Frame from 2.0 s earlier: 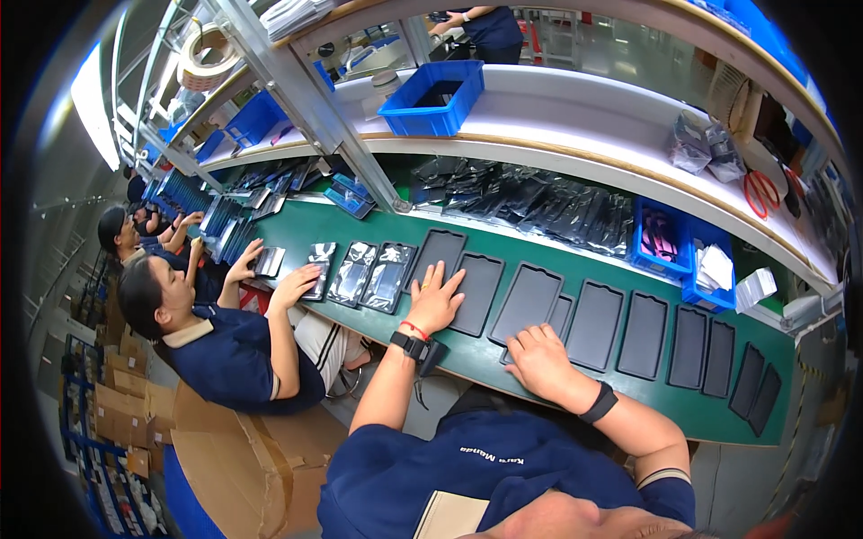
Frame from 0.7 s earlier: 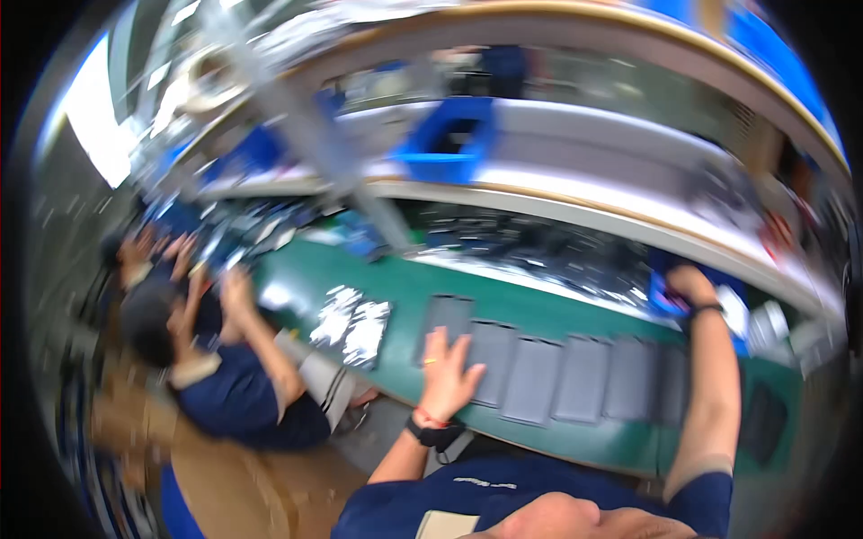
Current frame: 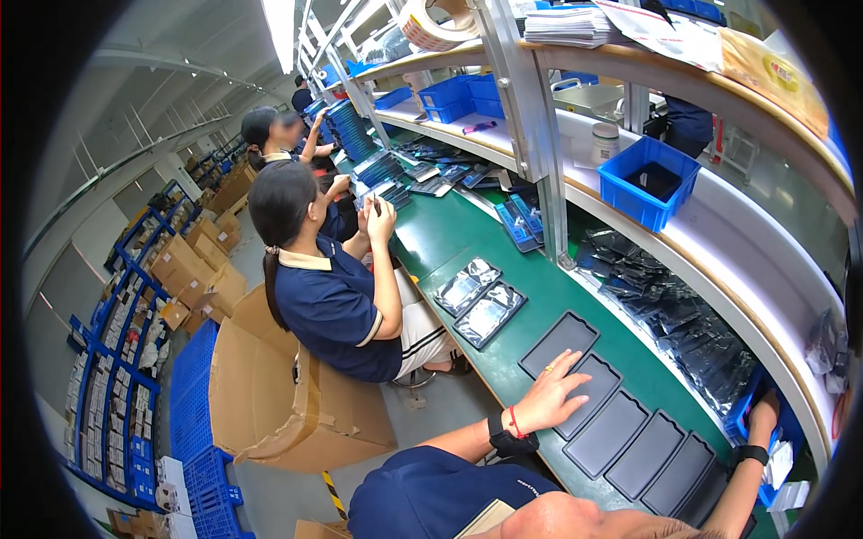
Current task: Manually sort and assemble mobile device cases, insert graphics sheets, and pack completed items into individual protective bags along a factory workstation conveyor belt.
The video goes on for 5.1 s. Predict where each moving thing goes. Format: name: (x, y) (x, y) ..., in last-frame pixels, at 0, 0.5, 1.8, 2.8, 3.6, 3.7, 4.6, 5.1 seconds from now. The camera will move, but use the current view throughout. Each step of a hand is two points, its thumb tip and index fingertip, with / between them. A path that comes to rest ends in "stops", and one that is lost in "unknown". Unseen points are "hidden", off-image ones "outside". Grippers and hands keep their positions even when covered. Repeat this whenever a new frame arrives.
stack of pink and purple films: hidden hidden hidden hidden (610, 390) (606, 399) (539, 364) (575, 389)
left hand: (582, 401)/(589, 379) (604, 425)/(610, 412) (595, 415)/(599, 409) (612, 425)/(615, 423) (609, 405)/(627, 388) (602, 403)/(618, 387) (546, 372)/(553, 366) (580, 400)/(587, 394)
right hand: (769, 392)/(767, 396) (775, 398)/(780, 389) (771, 467)/(772, 466) (767, 432)/(775, 415) (607, 422)/(622, 387) (615, 407)/(626, 383) (553, 375)/(559, 367) (592, 392)/(605, 383)

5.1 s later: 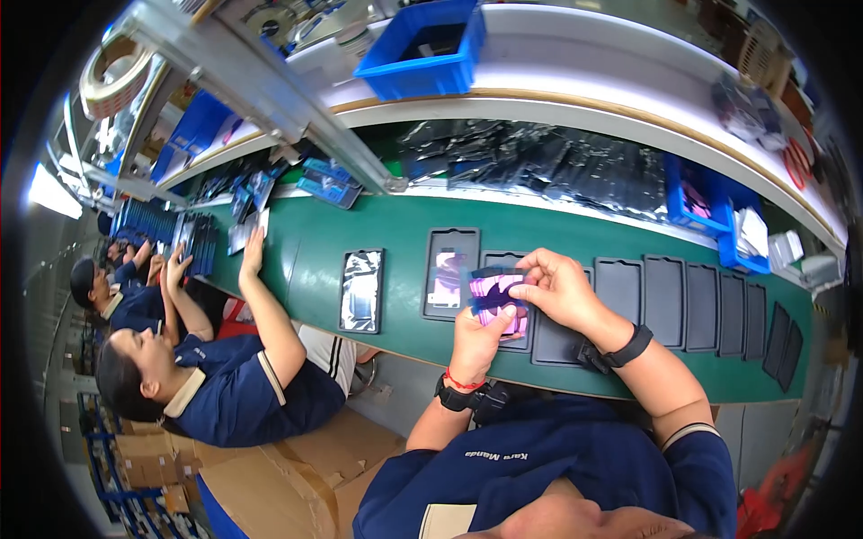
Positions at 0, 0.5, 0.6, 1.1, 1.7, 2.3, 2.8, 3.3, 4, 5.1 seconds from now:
stack of pink and purple films: (498, 299) (529, 297) (556, 297) (599, 292) (649, 291) (676, 296) (690, 299) (698, 321) hidden hidden
pink and purple film: hidden hidden hidden hidden hidden hidden hidden (767, 322) (761, 340) (761, 340)
left hand: (511, 306)/(513, 294) (552, 312)/(547, 291) (574, 313)/(573, 295) (607, 306)/(610, 295) (651, 303)/(658, 300) (677, 312)/(683, 305) (694, 316)/(699, 307) (703, 321)/(705, 316) (704, 379)/(728, 344) (644, 362)/(656, 337)
right hand: (516, 291)/(522, 271) (569, 304)/(579, 284) (576, 305)/(580, 292) (619, 309)/(623, 300) (689, 302)/(691, 302) (731, 312)/(735, 312) (758, 322)/(762, 324) (773, 322)/(773, 323) (796, 360)/(794, 362) (738, 219)/(749, 223)

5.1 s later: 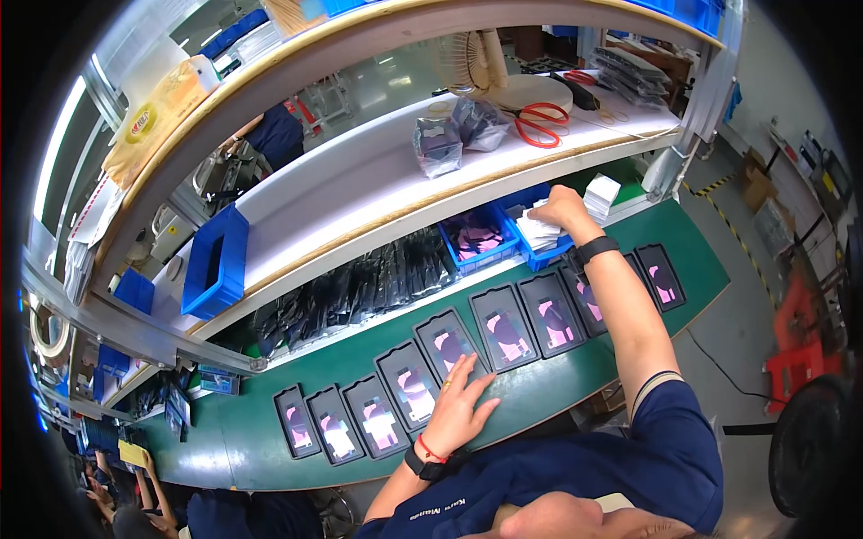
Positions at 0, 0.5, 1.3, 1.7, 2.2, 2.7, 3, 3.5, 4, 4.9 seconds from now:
stack of white cards: (539, 226) (542, 224) (482, 289) (370, 390) (307, 460) (313, 450) (316, 450) (303, 459) (325, 443) (368, 407)
white card: hidden hidden hidden (378, 371) (301, 423) stops
white card: hidden hidden hidden hidden hidden (324, 432) (328, 434) (348, 430) (344, 432) (337, 436)
white card: hidden hidden hidden hidden hidden hidden hidden hidden (352, 432) (380, 431)
left hand: (498, 402)/(494, 377) (495, 403)/(493, 381) (466, 357)/(464, 331) (373, 398)/(381, 377) (317, 456)/(311, 445) (321, 450)/(317, 436) (327, 449)/(321, 438) (314, 458)/(302, 448) (344, 438)/(330, 426) (379, 408)/(373, 398)
right hand: (532, 216)/(551, 208) (536, 220)/(559, 199) (483, 280)/(481, 251) (382, 358)/(381, 352) (311, 411)/(310, 403) (325, 422)/(324, 417) (332, 429)/(326, 422) (349, 424)/(347, 418) (359, 421)/(356, 415) (408, 380)/(407, 365)

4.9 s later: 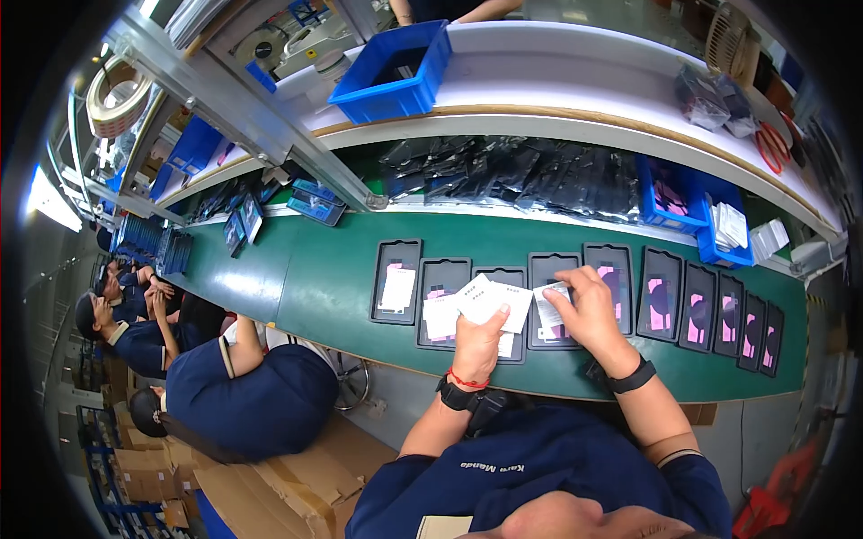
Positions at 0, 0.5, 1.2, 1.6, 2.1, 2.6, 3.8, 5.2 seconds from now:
stack of white cards: (492, 300) (525, 299) (604, 296) (622, 299) (643, 301) (669, 311) (682, 300) hidden
white card: hidden (610, 295) (623, 294) (630, 294) stops
white card: hidden hidden hidden (635, 317) (684, 312) stops
white card: hidden hidden hidden hidden hidden (680, 334) (743, 343) (743, 343)
left hand: (505, 308)/(502, 294) (537, 306)/(542, 294) (611, 305)/(617, 297) (641, 321)/(641, 307) (651, 320)/(653, 306) (674, 330)/(675, 321) (696, 306)/(695, 304) (424, 153)/(431, 136)
right hand: (552, 294)/(558, 278) (610, 278)/(624, 260) (666, 293)/(667, 288) (652, 313)/(653, 311) (701, 307)/(701, 307) (698, 327)/(702, 325) (738, 326)/(738, 321) (619, 285)/(617, 254)

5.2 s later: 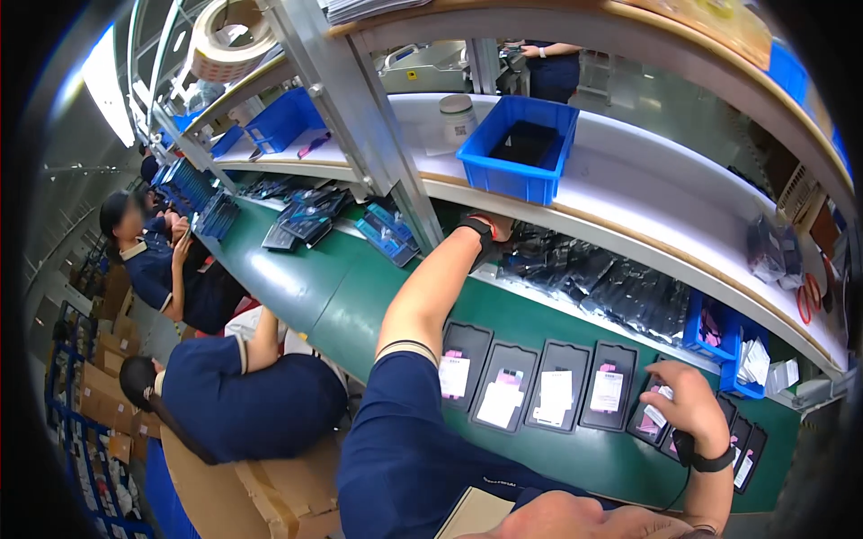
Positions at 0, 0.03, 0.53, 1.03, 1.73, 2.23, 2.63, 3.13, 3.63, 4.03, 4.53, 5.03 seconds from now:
shiny anti-static bag: hidden hidden (453, 260) (415, 328) stops
shiny anti-static bag: hidden hidden hidden hidden (519, 253) (511, 255) (505, 386) stops
shiny anti-static bag: hidden hidden hidden hidden hidden hidden hidden hidden hidden (527, 258) (566, 378) (563, 364)
left hand: (499, 222)/(510, 206) (500, 221)/(509, 205) (422, 304)/(448, 283) (426, 386)/(424, 346) (431, 396)/(426, 346) (467, 272)/(479, 257) (483, 224)/(477, 212) (467, 239)/(469, 229) (455, 408)/(458, 385) (470, 360)/(475, 340) (493, 234)/(491, 215) (588, 385)/(606, 366)
right hand: (648, 400)/(653, 373) (640, 397)/(645, 369) (545, 271)/(546, 256) (526, 221)/(531, 209) (526, 228)/(528, 221) (530, 254)/(527, 241) (500, 432)/(504, 403) (533, 249)/(539, 241) (515, 214)/(522, 204) (541, 291)/(529, 264) (535, 434)/(544, 407) (651, 378)/(655, 370)

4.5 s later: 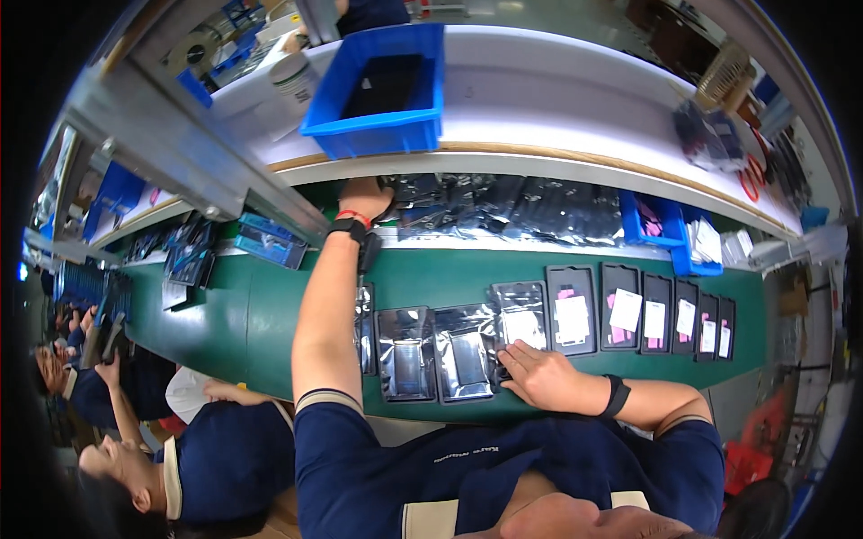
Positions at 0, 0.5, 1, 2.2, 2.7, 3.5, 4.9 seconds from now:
black plastic tray: (520, 323) (520, 323) (509, 324) (379, 350) stops
black plastic tray: (572, 310) (572, 310) (564, 314) (422, 345) stops
shiny anti-static bag: (519, 318) (511, 307) (508, 320) (379, 350) stops
shiny anti-static bag: hidden (563, 291) (572, 315) (422, 345) stops
shiny anti-static bag: hidden hidden hidden (386, 187) (382, 188) (592, 279) (448, 322)
shiny anti-static bag: hidden hidden hidden (446, 202) (429, 207) (643, 295) (504, 321)
left hand: (385, 188)/(376, 170) (545, 318)/(557, 294) (579, 372)/(564, 318) (390, 225)/(376, 185) (384, 220)/(382, 189) (585, 312)/(595, 299) (411, 210)/(409, 172)
right hand: (510, 383)/(507, 355) (608, 291)/(610, 282) (587, 357)/(582, 332) (415, 192)/(408, 158) (426, 187)/(420, 172) (671, 327)/(667, 306) (688, 341)/(711, 313)

